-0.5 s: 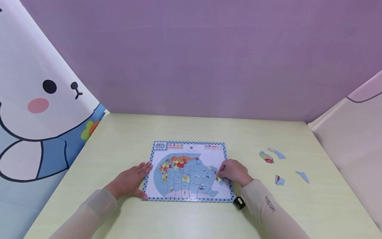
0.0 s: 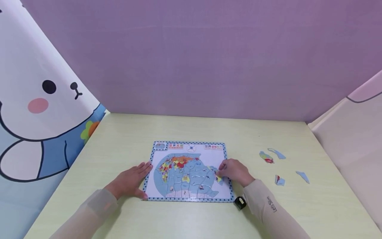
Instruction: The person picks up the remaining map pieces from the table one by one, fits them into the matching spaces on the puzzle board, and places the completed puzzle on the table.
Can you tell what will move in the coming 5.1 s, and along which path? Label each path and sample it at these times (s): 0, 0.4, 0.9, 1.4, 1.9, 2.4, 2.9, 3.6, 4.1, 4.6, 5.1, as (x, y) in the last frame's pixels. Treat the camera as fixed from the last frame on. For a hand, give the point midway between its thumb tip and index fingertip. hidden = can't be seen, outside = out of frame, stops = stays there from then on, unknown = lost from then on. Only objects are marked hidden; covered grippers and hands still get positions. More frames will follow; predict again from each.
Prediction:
right hand: (217, 174) (225, 166) (240, 157) (246, 157) (251, 158) (255, 157) (261, 154) (266, 156) (267, 158) stops

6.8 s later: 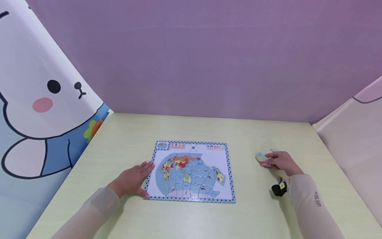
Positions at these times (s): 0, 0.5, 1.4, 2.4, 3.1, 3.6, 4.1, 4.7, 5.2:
green and red North America puzzle piece: (263, 160) (256, 160) (247, 161) (230, 159) (219, 158) (213, 159) (209, 160) stops
right hand: (266, 159) (258, 160) (250, 160) (231, 158) (221, 157) (214, 158) (210, 158) stops

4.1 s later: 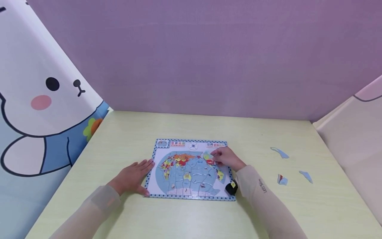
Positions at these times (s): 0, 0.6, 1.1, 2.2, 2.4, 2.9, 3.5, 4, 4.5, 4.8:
right hand: (210, 157) (210, 156) (209, 156) (207, 158) (207, 158) (207, 157) (208, 156) (218, 152) (232, 152) (237, 154)

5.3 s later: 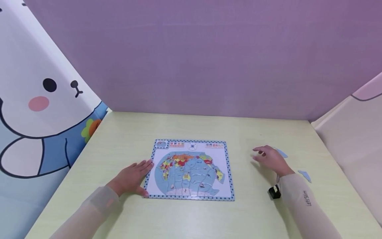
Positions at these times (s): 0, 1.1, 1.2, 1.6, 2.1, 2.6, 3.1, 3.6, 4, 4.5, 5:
curved light blue puzzle piece: (281, 153) (280, 152) (280, 152) (280, 151) (279, 151) (277, 152) (276, 156) (274, 159) (271, 158) (261, 159) (254, 162)
right hand: (252, 154) (279, 153) (280, 154) (281, 155) (281, 155) (279, 158) (279, 161) (279, 161) (277, 161) (266, 162) (259, 165)

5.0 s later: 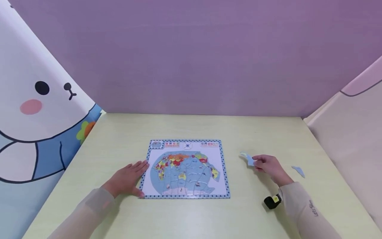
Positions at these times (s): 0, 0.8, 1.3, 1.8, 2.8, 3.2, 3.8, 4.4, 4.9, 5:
curved light blue puzzle piece: (249, 159) (239, 159) (232, 159) (223, 158) (214, 156) (212, 156) (209, 156) stops
right hand: (254, 162) (243, 162) (236, 162) (226, 160) (217, 157) (215, 157) (212, 157) stops

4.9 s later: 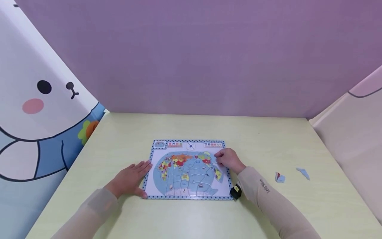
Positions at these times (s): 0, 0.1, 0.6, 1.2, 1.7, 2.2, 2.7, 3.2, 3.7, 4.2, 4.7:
right hand: (214, 159) (214, 159) (213, 159) (213, 160) (218, 156) (225, 159) (236, 163) (253, 163) (275, 166) (283, 173) (283, 175)

